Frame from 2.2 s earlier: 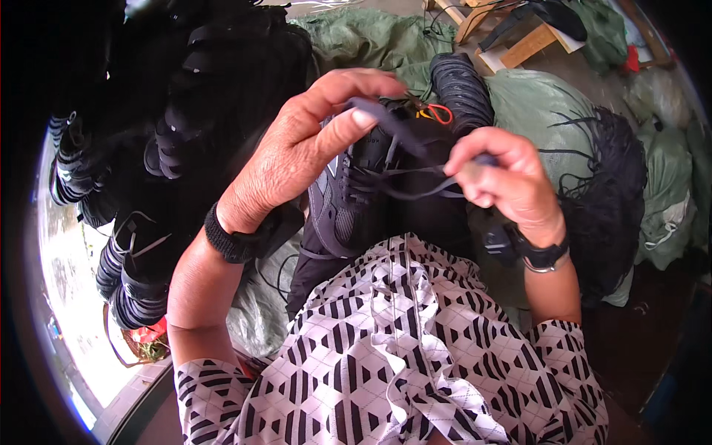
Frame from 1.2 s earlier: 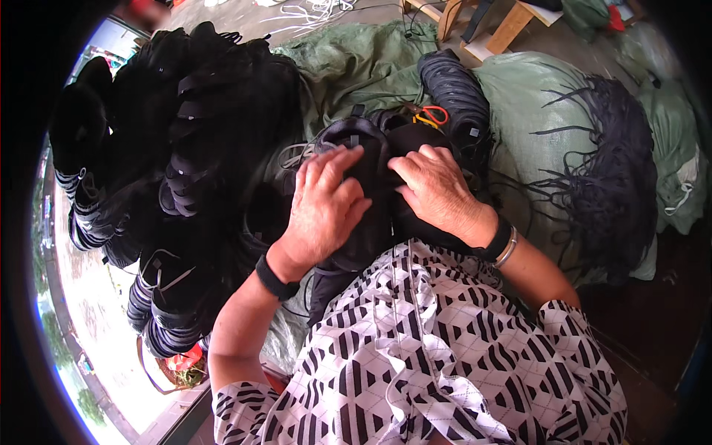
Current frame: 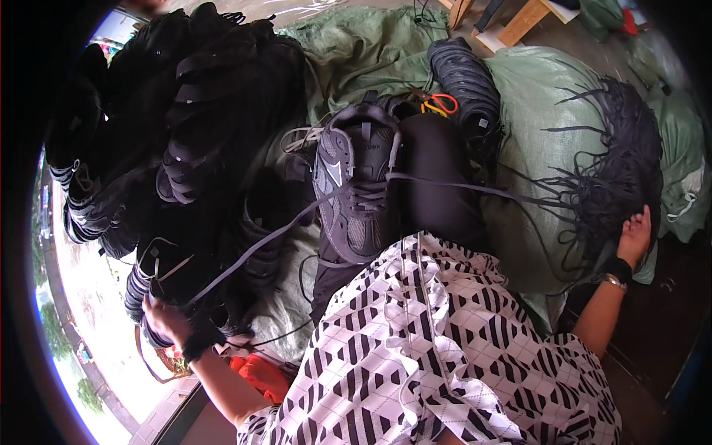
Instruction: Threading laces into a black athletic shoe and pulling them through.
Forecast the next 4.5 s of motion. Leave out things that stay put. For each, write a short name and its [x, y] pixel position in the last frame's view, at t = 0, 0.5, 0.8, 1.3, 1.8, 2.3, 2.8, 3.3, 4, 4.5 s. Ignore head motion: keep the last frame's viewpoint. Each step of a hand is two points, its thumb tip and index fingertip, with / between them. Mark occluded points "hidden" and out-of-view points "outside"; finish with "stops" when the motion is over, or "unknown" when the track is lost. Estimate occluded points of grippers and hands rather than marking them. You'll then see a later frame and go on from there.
black athletic shoe upper: [358, 184] [363, 184] [363, 183] [362, 183] [363, 185] [363, 186] [364, 184] [361, 183] [359, 168] [364, 184]
dark flat shoelace: [367, 187] [372, 186] [370, 188] [371, 189] [372, 190] [373, 190] [374, 188] [398, 170] [380, 178] [369, 190]
left hand: [157, 284]/[161, 281] [363, 154]/[375, 146] [335, 158]/[340, 151] [340, 164]/[340, 161] [349, 167]/[349, 165] [352, 173]/[354, 165] [352, 165]/[363, 149] [367, 171]/[371, 169] [418, 237]/[424, 229] [355, 160]/[349, 153]
right hand: [646, 213]/[643, 204] [416, 140]/[406, 133] [391, 133]/[386, 130] [391, 134]/[384, 130] [388, 133]/[382, 130] [388, 133]/[382, 130] [394, 124]/[389, 121] [413, 122]/[405, 123] [392, 148]/[392, 148] [393, 159]/[387, 155]

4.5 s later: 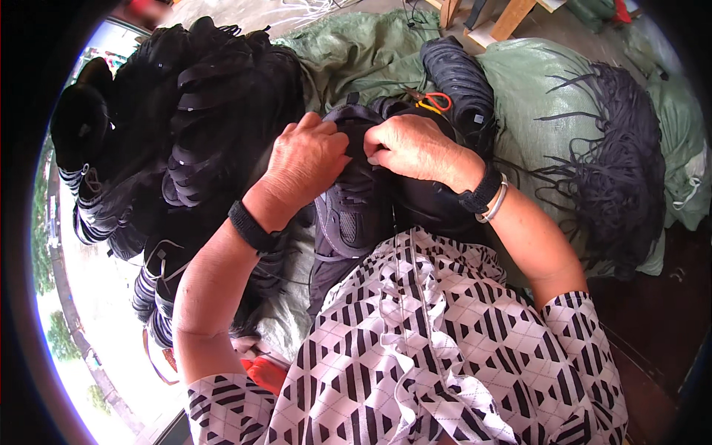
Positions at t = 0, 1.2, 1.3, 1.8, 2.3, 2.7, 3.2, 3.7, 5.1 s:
left hand: [342, 158]/[336, 151] [338, 168]/[338, 159] [340, 168]/[339, 159] [336, 168]/[337, 162] [338, 163]/[338, 162] [328, 160]/[328, 154] [345, 170]/[339, 160] [352, 207]/[347, 227] [135, 230]/[132, 217]
right hand: [378, 155]/[372, 152] [367, 164]/[369, 157] [367, 160]/[371, 154] [368, 177]/[367, 166] [370, 172]/[360, 167] [405, 141]/[413, 141] [366, 176]/[376, 167] [374, 188]/[380, 174] [641, 167]/[630, 172]

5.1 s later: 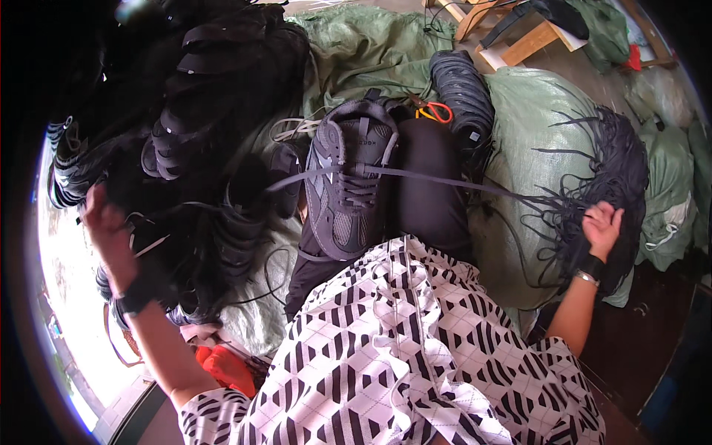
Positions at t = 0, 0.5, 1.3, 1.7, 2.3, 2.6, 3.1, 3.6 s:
left hand: [106, 193]/[105, 179] [325, 183]/[317, 175] [284, 159]/[287, 137] [297, 164]/[310, 166] [327, 177]/[331, 182] [337, 165]/[332, 177] [336, 162]/[330, 175] [334, 167]/[355, 139]
right hand: [622, 212]/[612, 215] [405, 177]/[408, 171] [417, 162]/[412, 143] [397, 169]/[402, 170] [399, 176]/[400, 174] [399, 173]/[403, 171] [398, 175]/[399, 171] [401, 168]/[396, 166]

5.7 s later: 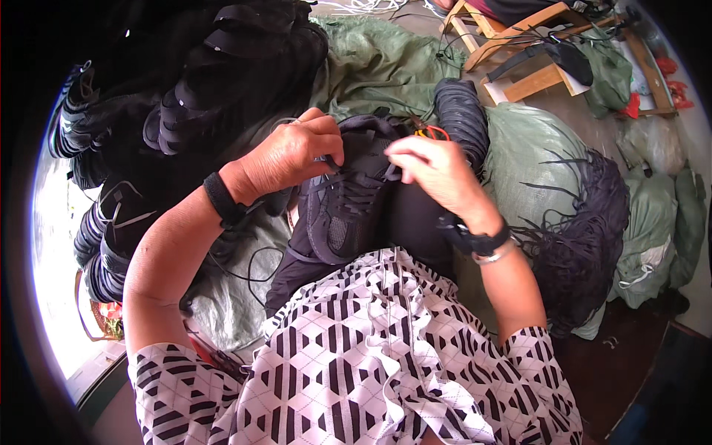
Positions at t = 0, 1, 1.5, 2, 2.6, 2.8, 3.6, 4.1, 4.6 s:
dark flat shoelace: [359, 191] [368, 183] [356, 177] [370, 180] [352, 184] [353, 186] [354, 189] [357, 189] [362, 191]
left hand: [324, 169]/[336, 159] [343, 186]/[333, 173] [358, 152]/[350, 143] [281, 49]/[294, 58] [193, 120]/[204, 122] [301, 137]/[304, 143] [323, 168]/[325, 179] [334, 163]/[334, 177] [338, 157]/[327, 158]
right hand: [396, 159]/[392, 156] [436, 169]/[434, 174] [692, 188]/[695, 200] [677, 194]/[674, 189] [439, 167]/[437, 154] [397, 174]/[397, 174] [393, 176]/[402, 175] [393, 174]/[401, 178] [401, 180]/[401, 178]

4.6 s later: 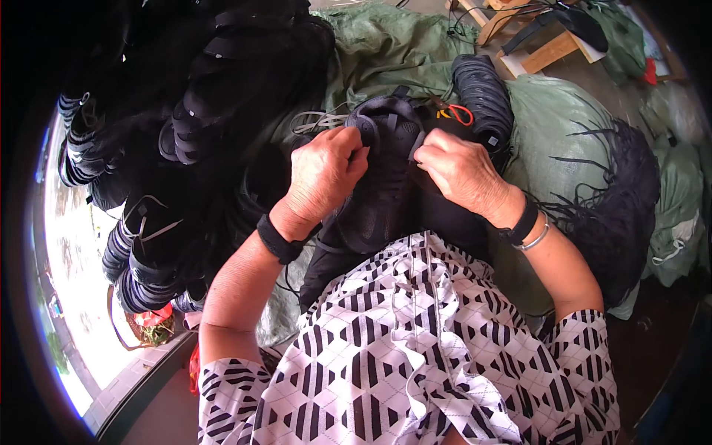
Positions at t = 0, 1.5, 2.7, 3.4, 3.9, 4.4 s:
dark flat shoelace: [389, 178] [387, 179] [387, 168] [376, 170] [382, 171] [382, 170]
left hand: [361, 146]/[349, 148] [368, 110]/[374, 116] [270, 114]/[287, 111] [175, 131]/[182, 121] [351, 172]/[340, 155] [298, 115]/[303, 106]
right hand: [429, 164]/[429, 162] [381, 131]/[370, 126] [552, 124]/[541, 127] [426, 158]/[427, 160] [418, 155]/[425, 153] [423, 150]/[418, 142]

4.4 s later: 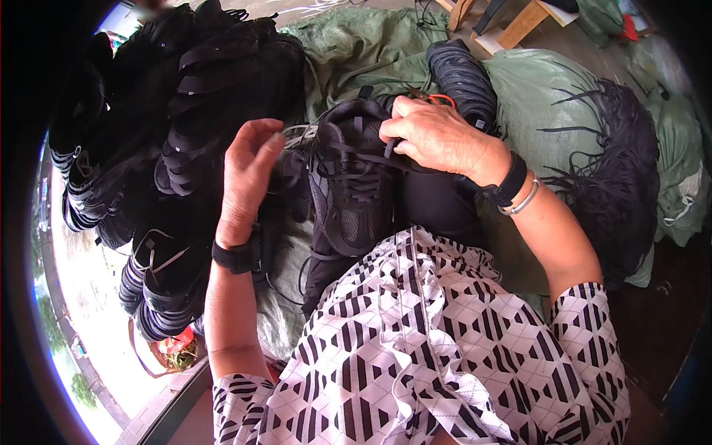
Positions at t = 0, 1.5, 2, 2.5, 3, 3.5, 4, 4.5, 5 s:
black athletic shoe upper: [353, 178] [354, 180] [350, 180] [354, 181] [345, 180] [291, 185] [340, 192] [367, 187] [350, 195]
dark flat shoelace: [360, 172] [365, 174] [361, 175] [367, 169] [348, 174] [293, 190] [318, 238] [374, 263] [355, 254]
black athletic shoe upper: hidden hidden hidden hidden hidden hidden hidden [301, 177] [269, 146]
left hand: [271, 135]/[274, 125] [331, 153]/[333, 163] [337, 147]/[329, 154] [329, 143]/[330, 163] [297, 121]/[308, 131] [269, 144]/[286, 122] [266, 152]/[292, 130] [329, 174]/[309, 180] [247, 160]/[259, 145]
right hand: [400, 146]/[393, 138] [356, 143]/[355, 138] [354, 147]/[348, 141] [423, 96]/[425, 98] [388, 131]/[372, 118] [393, 112]/[378, 100] [367, 157]/[343, 126] [400, 155]/[379, 119] [393, 157]/[370, 121]

